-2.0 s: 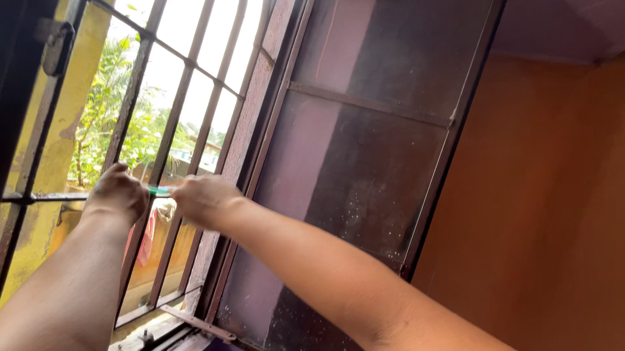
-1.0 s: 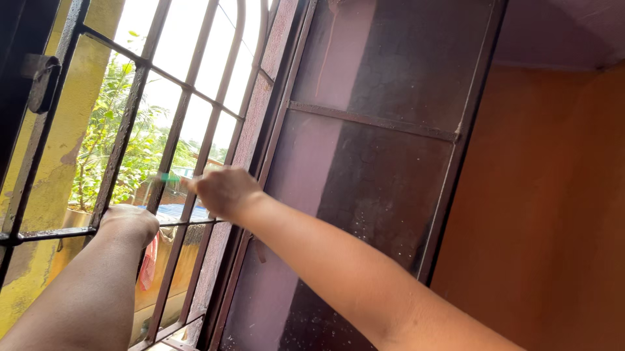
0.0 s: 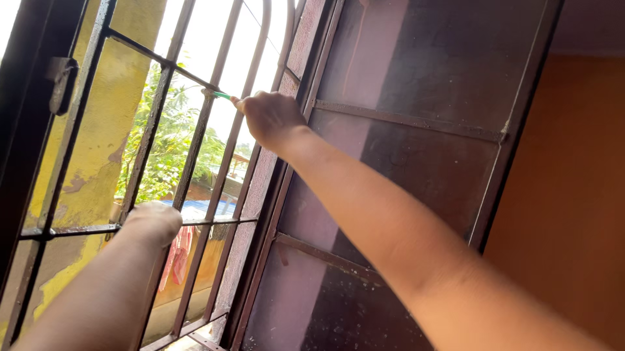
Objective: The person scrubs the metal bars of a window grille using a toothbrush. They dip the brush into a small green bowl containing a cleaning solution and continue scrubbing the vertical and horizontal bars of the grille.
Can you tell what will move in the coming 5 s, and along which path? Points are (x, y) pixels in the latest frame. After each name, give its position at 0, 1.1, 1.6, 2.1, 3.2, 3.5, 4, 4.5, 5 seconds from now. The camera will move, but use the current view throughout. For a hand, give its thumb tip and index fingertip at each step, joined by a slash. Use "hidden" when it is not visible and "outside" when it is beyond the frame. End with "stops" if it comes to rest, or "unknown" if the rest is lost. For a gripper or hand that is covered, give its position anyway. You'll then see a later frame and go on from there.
green toothbrush: (230, 98) (218, 100) (208, 125) (197, 153) (211, 230) (186, 229) (192, 230) (192, 258) (201, 252)
left hand: (163, 215)/(161, 218) (175, 173)/(184, 176) (181, 172)/(188, 176) (174, 178)/(184, 182) (176, 198)/(158, 216) (177, 196)/(157, 215) (179, 194)/(160, 216) (183, 215)/(165, 222) (183, 212)/(164, 205)
right hand: (244, 103)/(240, 99) (229, 107)/(233, 110) (218, 115)/(220, 123) (206, 174)/(207, 184) (230, 242)/(219, 230) (199, 242)/(194, 234) (206, 255)/(205, 255) (199, 260)/(193, 273) (210, 245)/(202, 262)

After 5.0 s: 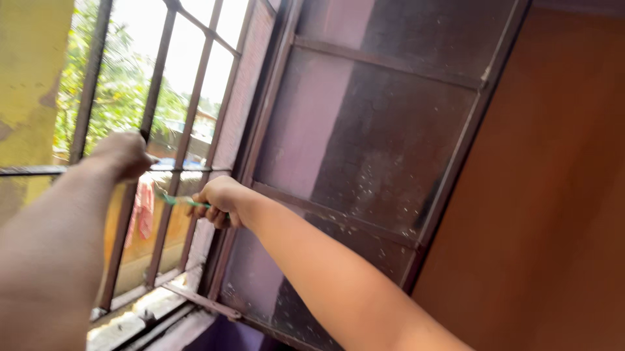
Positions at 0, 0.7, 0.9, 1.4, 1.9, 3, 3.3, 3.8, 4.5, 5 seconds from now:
green toothbrush: (184, 201) (172, 188) (201, 186) (202, 176) (210, 179) (222, 142) (215, 174) (211, 164) (192, 180) (190, 164)
left hand: (159, 161)/(137, 154) (160, 161)/(135, 155) (160, 163)/(137, 159) (169, 168)/(148, 168) (167, 165)/(147, 157) (160, 164)/(144, 154) (165, 162)/(139, 157) (159, 159)/(139, 147) (153, 167)/(138, 151) (159, 162)/(143, 154)
right hand: (194, 194)/(186, 210) (193, 185)/(177, 194) (204, 187)/(214, 197) (225, 180)/(212, 185) (216, 185)/(217, 177) (245, 150)/(224, 140) (241, 179)/(216, 170) (235, 167)/(213, 160) (202, 186)/(200, 181) (205, 161)/(204, 162)

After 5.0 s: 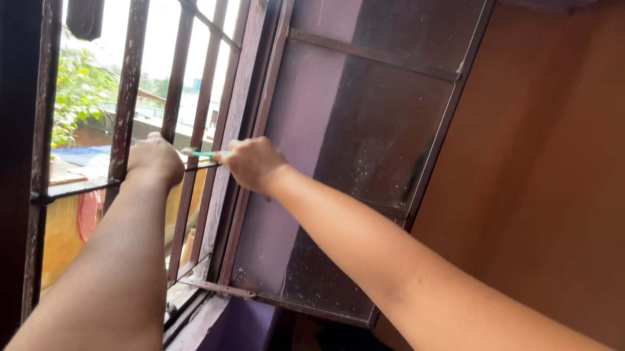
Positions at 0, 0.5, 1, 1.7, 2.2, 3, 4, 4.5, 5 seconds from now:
green toothbrush: (212, 155) (210, 149) (221, 120) (233, 92) (235, 67) (255, 68) (229, 73) (222, 152) (238, 158)
left hand: (174, 155)/(155, 149) (173, 160)/(154, 147) (162, 158)/(153, 149) (167, 163)/(157, 149) (162, 157)/(156, 148) (165, 157)/(158, 149) (161, 154)/(154, 143) (160, 150)/(155, 144) (164, 149)/(152, 141)
right hand: (227, 152)/(222, 151) (223, 145)/(214, 147) (234, 125)/(231, 128) (251, 92)/(243, 96) (254, 75)/(238, 70) (265, 62)/(257, 80) (232, 74)/(237, 83) (227, 153)/(228, 158) (250, 162)/(237, 161)

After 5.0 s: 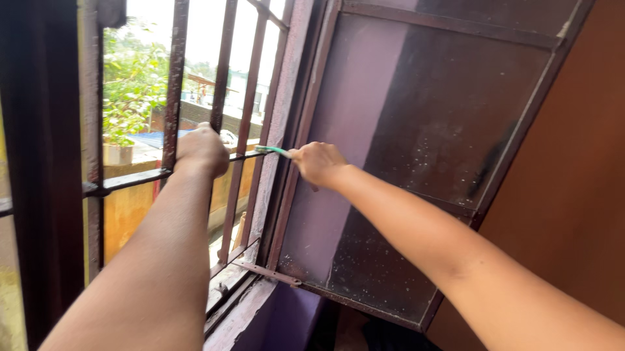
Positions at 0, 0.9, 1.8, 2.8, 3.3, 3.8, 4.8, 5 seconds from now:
green toothbrush: (284, 153) (285, 160) (279, 171) (283, 152) (284, 145) (284, 140) (300, 43) (299, 57)
left hand: (215, 145)/(205, 137) (217, 150)/(198, 106) (248, 146)/(242, 142) (244, 163)/(232, 148) (240, 150)/(235, 148) stops
right hand: (295, 157)/(283, 156) (295, 168)/(290, 164) (288, 171)/(277, 177) (301, 154)/(284, 149) (298, 143)/(286, 144) (306, 137)/(287, 136) (317, 46)/(306, 39) (311, 62)/(306, 59)

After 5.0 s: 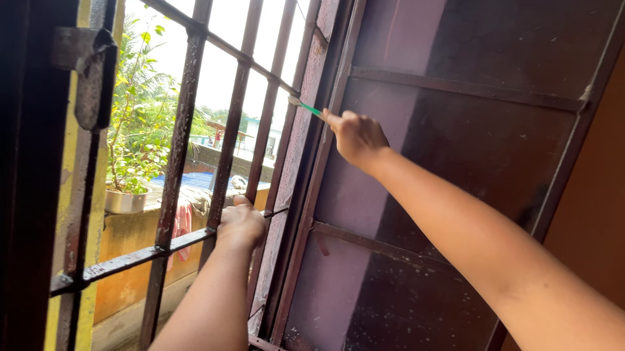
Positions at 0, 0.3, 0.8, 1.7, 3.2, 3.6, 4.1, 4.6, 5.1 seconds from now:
green toothbrush: (318, 114) (308, 160) (327, 200) (325, 137) (304, 195) (305, 215) (300, 217) (295, 220) (312, 240)
left hand: (248, 213)/(239, 206) (255, 209)/(240, 209) (246, 200)/(239, 196) (251, 206)/(226, 195) (242, 212)/(230, 191) (241, 211)/(227, 190) (243, 214)/(230, 193) (243, 210)/(228, 194) (238, 210)/(226, 193)
right hand: (331, 120)/(325, 116) (320, 169)/(313, 159) (334, 200)/(332, 200) (325, 135)/(322, 142) (304, 196)/(304, 205) (315, 225)/(313, 222) (307, 228)/(308, 223) (312, 233)/(302, 219) (322, 249)/(319, 253)

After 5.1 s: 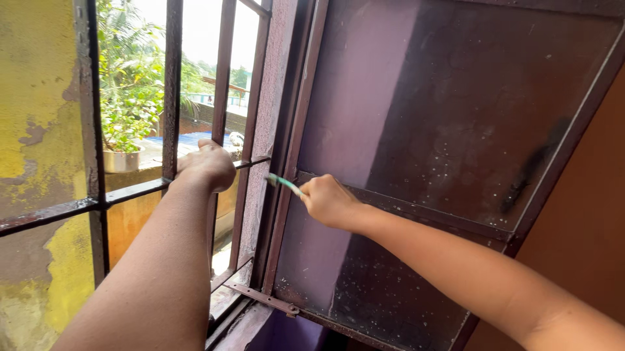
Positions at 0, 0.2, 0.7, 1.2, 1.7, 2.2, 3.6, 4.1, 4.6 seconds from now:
green toothbrush: (295, 189) (282, 177) (283, 168) (264, 185) (248, 185) (216, 197) (190, 187) (144, 227) (93, 206)
left hand: (212, 163)/(197, 146) (210, 166)/(196, 150) (215, 166)/(201, 145) (220, 172)/(205, 149) (223, 159)/(205, 148) (136, 173)/(129, 134) (52, 196)/(50, 176) (56, 195)/(62, 201) (11, 203)/(8, 167)
right hand: (305, 198)/(304, 203) (284, 172)/(276, 180) (287, 167)/(278, 170) (276, 181)/(268, 191) (257, 181)/(253, 189) (225, 191)/(215, 199) (193, 190)/(181, 194) (165, 225)/(155, 238) (101, 208)/(77, 216)

